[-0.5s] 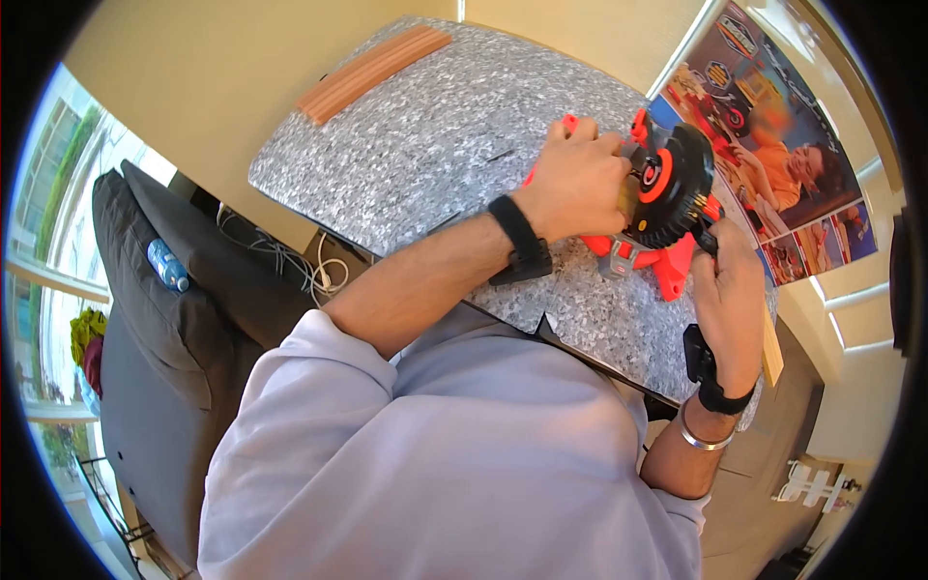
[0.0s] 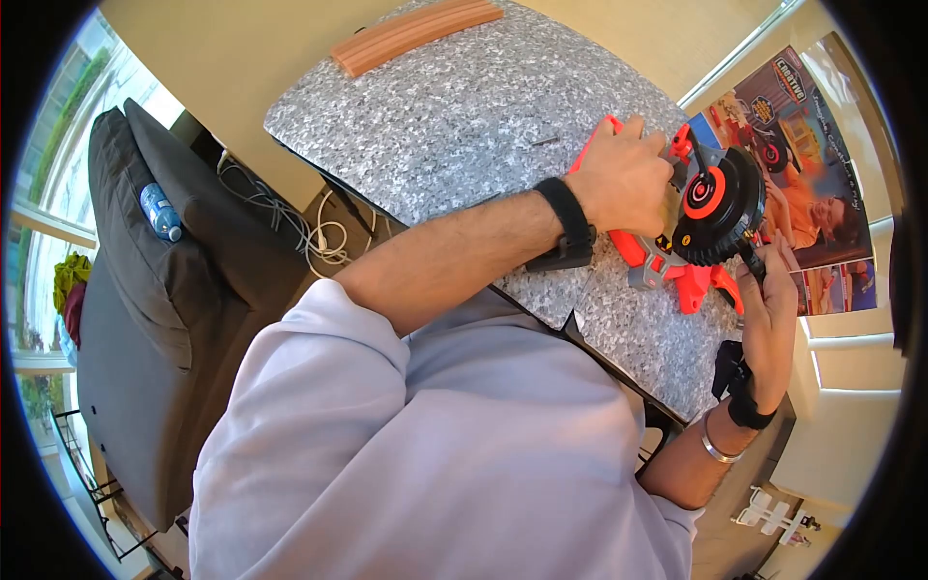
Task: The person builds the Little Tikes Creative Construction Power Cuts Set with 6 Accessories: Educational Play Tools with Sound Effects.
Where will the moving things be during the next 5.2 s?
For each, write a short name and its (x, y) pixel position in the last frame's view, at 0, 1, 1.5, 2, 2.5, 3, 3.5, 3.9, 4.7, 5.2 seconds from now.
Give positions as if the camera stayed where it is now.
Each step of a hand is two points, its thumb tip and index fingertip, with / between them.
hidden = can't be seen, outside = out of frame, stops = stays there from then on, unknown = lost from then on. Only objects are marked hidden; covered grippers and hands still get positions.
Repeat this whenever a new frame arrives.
red and black toy miter saw: (703, 217) (700, 222) (712, 229) (726, 230) (713, 231) (714, 229) (732, 212) stops
left hand: (643, 212)/(652, 178) (648, 225)/(656, 184) (644, 247)/(665, 209) (645, 238)/(664, 192) (644, 226)/(661, 179) (648, 222)/(675, 172) (669, 136)/(679, 100) (705, 78)/(718, 53) unknown
right hand: (745, 263)/(750, 261) (738, 273)/(738, 264) (739, 275)/(746, 270) (757, 268)/(764, 266) (734, 279)/(744, 272) (734, 281)/(748, 271) (825, 328)/(840, 326) (850, 407)/(854, 415) (815, 516)/(827, 488) unknown

